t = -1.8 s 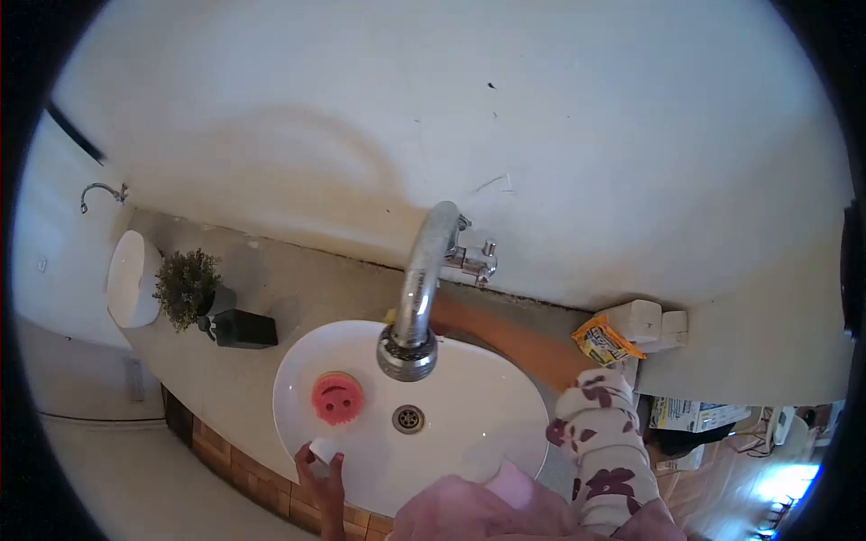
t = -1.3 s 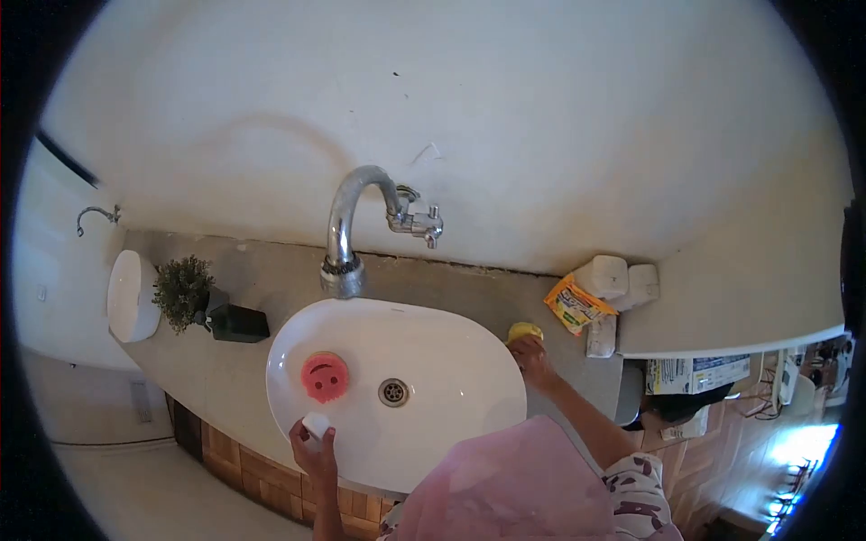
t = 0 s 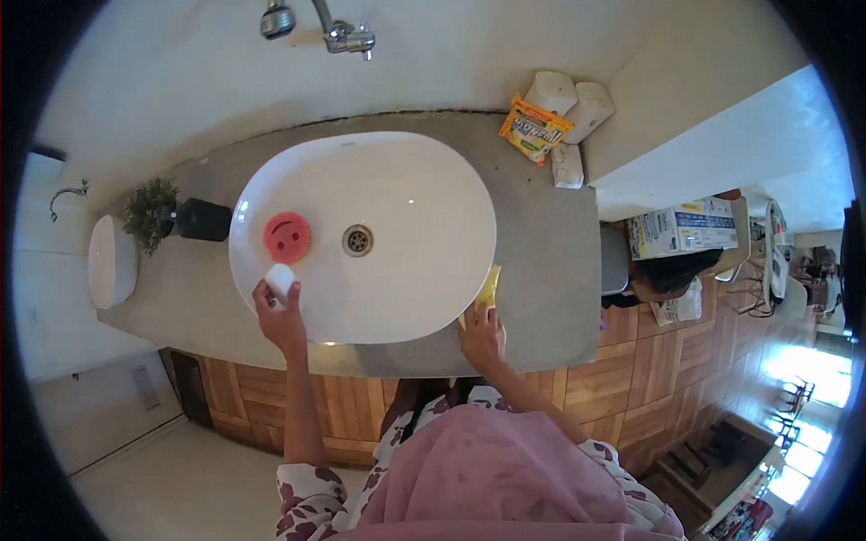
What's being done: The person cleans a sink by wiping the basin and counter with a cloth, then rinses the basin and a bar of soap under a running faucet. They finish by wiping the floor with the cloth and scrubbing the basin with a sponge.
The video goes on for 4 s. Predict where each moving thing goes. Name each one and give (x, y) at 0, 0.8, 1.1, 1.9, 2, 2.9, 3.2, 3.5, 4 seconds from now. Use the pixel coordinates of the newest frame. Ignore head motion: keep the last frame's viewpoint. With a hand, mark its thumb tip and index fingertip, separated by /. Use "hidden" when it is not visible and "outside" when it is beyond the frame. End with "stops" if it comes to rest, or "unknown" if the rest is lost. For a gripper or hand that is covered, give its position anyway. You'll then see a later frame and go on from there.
yellow cloth: (486, 291) (279, 333) (280, 353) (531, 346) (532, 322) (570, 315) (473, 345) (348, 343) (352, 397)
right hand: (461, 326)/(472, 300) (291, 346)/(290, 335) (310, 367)/(303, 360) (558, 342)/(547, 346) (562, 316)/(548, 315) (556, 348)/(567, 323) (456, 377)/(463, 352) (342, 375)/(337, 350) (363, 416)/(359, 393)

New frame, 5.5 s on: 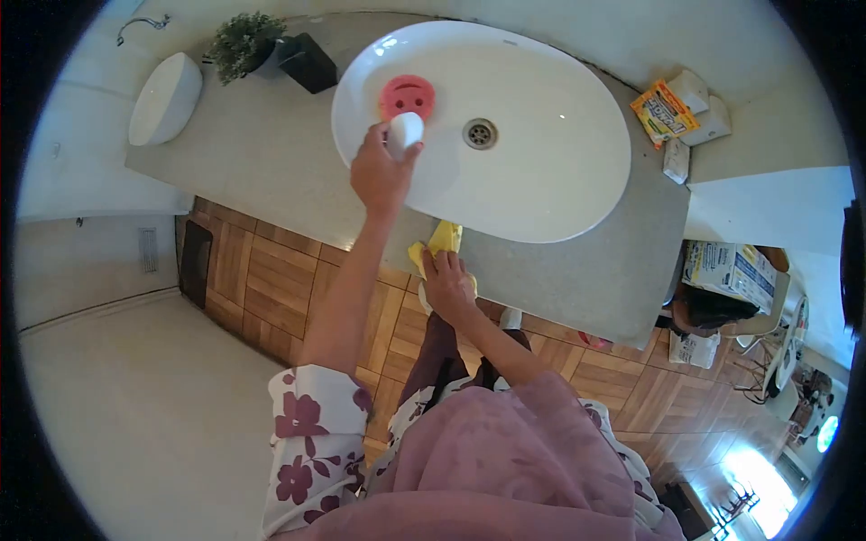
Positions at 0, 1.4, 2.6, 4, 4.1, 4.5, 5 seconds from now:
yellow cloth: (440, 245) (622, 212) (613, 181) (420, 272) (415, 263) (406, 219) (372, 303)
small white bottle: (405, 133) (438, 167) stops
left hand: (420, 146)/(389, 128) (492, 89)/(547, 95) (602, 161)/(597, 161) (321, 319)/(332, 309) (316, 313)/(325, 303) (307, 325)/(310, 318) (317, 328)/(322, 321)
right hand: (431, 277)/(428, 247) (635, 215)/(631, 181) (645, 168)/(617, 155) (415, 270)/(418, 269) (410, 260)/(413, 257) (402, 227)/(404, 215) (373, 310)/(365, 308)

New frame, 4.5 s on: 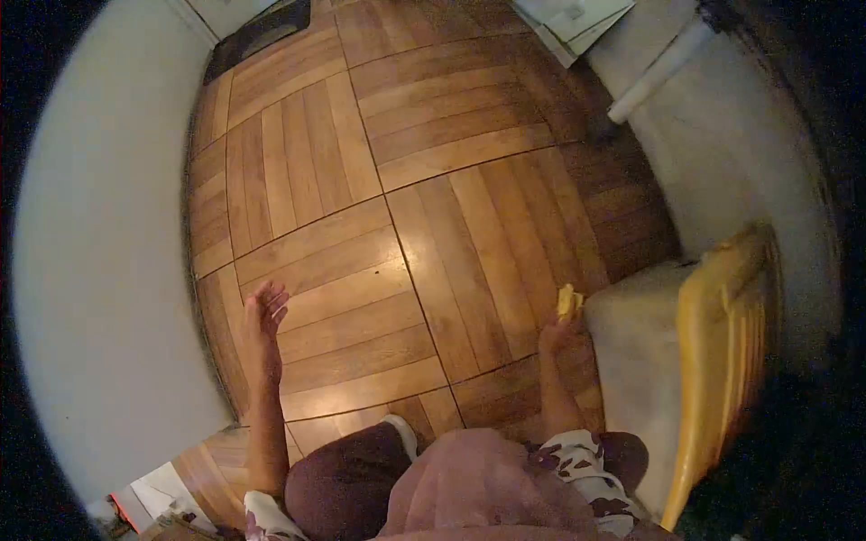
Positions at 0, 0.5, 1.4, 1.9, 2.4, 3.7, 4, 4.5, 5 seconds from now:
yellow cloth: (568, 303) (388, 347) (372, 350) (541, 209) (360, 358) (476, 459) (486, 527) hidden hidden
left hand: (250, 295)/(272, 280) (265, 315)/(286, 304) (276, 309)/(296, 303) (261, 327)/(281, 321) (258, 328)/(278, 323) (231, 377)/(246, 366) (209, 525)/(226, 515) unknown
right hand: (551, 305)/(572, 295) (378, 359)/(370, 342) (369, 362)/(358, 352) (528, 213)/(536, 208) (356, 373)/(341, 360) (475, 450)/(472, 435) (478, 533)/(478, 496) unknown

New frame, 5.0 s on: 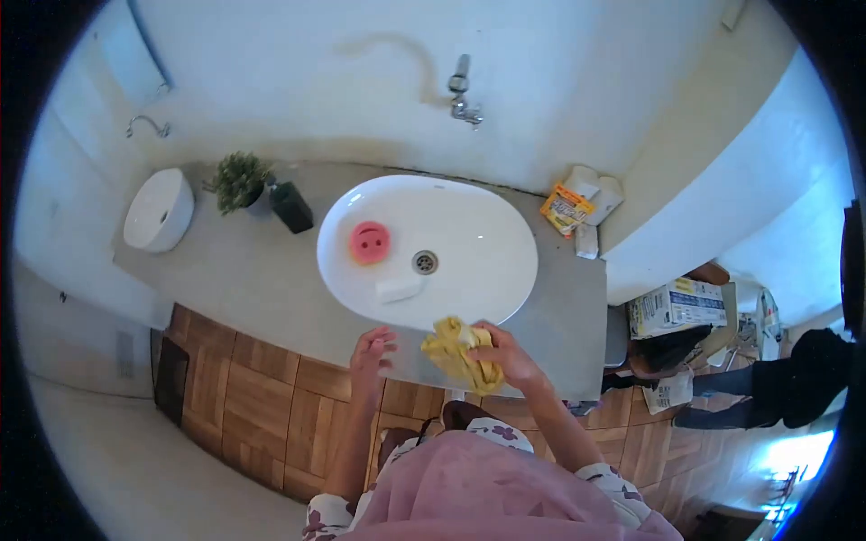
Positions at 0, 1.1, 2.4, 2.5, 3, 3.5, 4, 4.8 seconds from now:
yellow cloth: (461, 354) (467, 213) (490, 216) (496, 225) (566, 324) (554, 337) (557, 314) (557, 314)
small white bottle: (398, 288) (398, 288) (398, 288) (398, 288) (398, 288) (398, 288) (438, 263) (590, 258)
left hand: (375, 338)/(384, 329) (411, 194)/(421, 203) (495, 212)/(496, 171) (505, 224)/(501, 175) (438, 246)/(436, 219) (383, 277)/(378, 253) (433, 283)/(431, 244) (412, 256)/(410, 227)
right hand: (464, 357)/(460, 340) (521, 197)/(516, 188) (464, 241)/(503, 199) (475, 241)/(507, 207) (565, 314)/(596, 304) (550, 321)/(572, 308) (547, 289)/(549, 280) (589, 254)/(602, 256)

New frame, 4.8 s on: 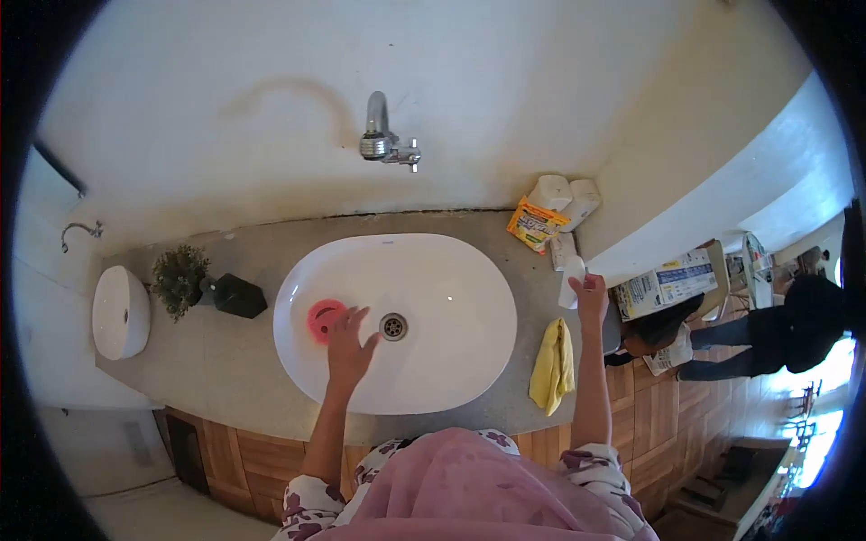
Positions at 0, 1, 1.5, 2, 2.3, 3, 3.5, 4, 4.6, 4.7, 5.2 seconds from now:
small white bottle: (572, 283) (554, 295) stops
pink and yellow smiley sponge: (326, 319) (387, 334) (391, 329) (395, 333) (397, 322) (379, 320) (382, 317) (396, 321) stops
orange dish soap pouch: (536, 225) (536, 225) (522, 225) (548, 242) (527, 289) (428, 369) (429, 374) (423, 370) (410, 330) (403, 329) (405, 346)
left hand: (377, 340)/(365, 310) (385, 329)/(377, 312) (359, 320)/(388, 310) (362, 323)/(395, 311) (359, 316)/(391, 300) (341, 321)/(375, 299) (342, 319)/(372, 297) (356, 323)/(387, 302) (369, 332)/(381, 302) stops
right hand: (571, 279)/(585, 277) (550, 246)/(555, 235) (536, 226)/(537, 218) (573, 236)/(576, 227) (557, 266)/(556, 266) (412, 364)/(414, 351) (412, 358)/(411, 358) (413, 347)/(406, 353) (423, 323)/(438, 326) (420, 329)/(429, 326) (429, 358)/(427, 349)

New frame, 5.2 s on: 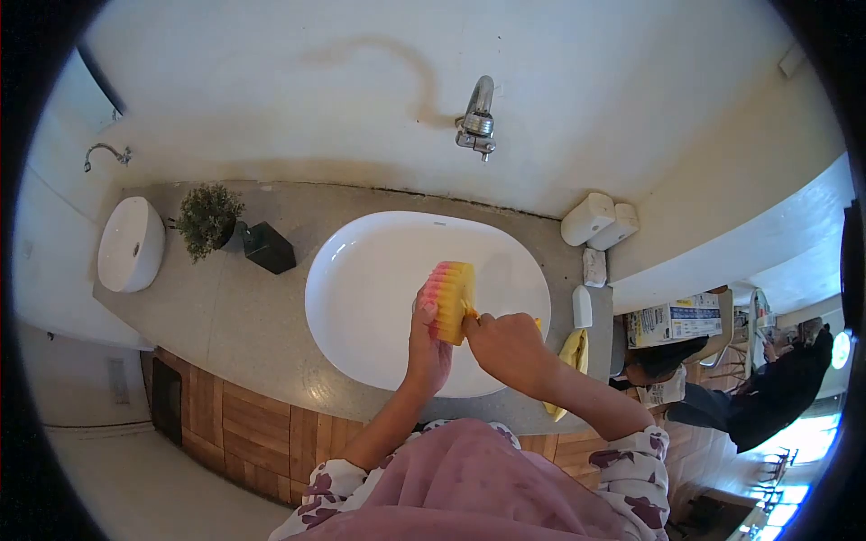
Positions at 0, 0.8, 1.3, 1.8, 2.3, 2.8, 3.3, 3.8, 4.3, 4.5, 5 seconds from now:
pink and yellow smiley sponge: (448, 302) (426, 295) (429, 295) (437, 293) (438, 292) (441, 288) (437, 282) (438, 275) (437, 264) stops
orange dish soap pouch: (474, 319) (647, 270) (597, 253) (600, 260) (598, 242) stops
left hand: (426, 302)/(442, 281) (395, 291)/(421, 274) (397, 291)/(422, 276) (405, 289)/(429, 274) (406, 285)/(439, 273) (410, 281)/(443, 269) (404, 275)/(438, 262) (406, 268)/(439, 254) (404, 258)/(438, 244) stops
right hand: (481, 339)/(480, 329) (641, 258)/(647, 252) (604, 247)/(606, 243) (612, 254)/(618, 249) (594, 206)/(592, 199) (514, 128)/(510, 116) (511, 92)/(502, 98) (480, 147)/(490, 136) (479, 146)/(481, 138) stops

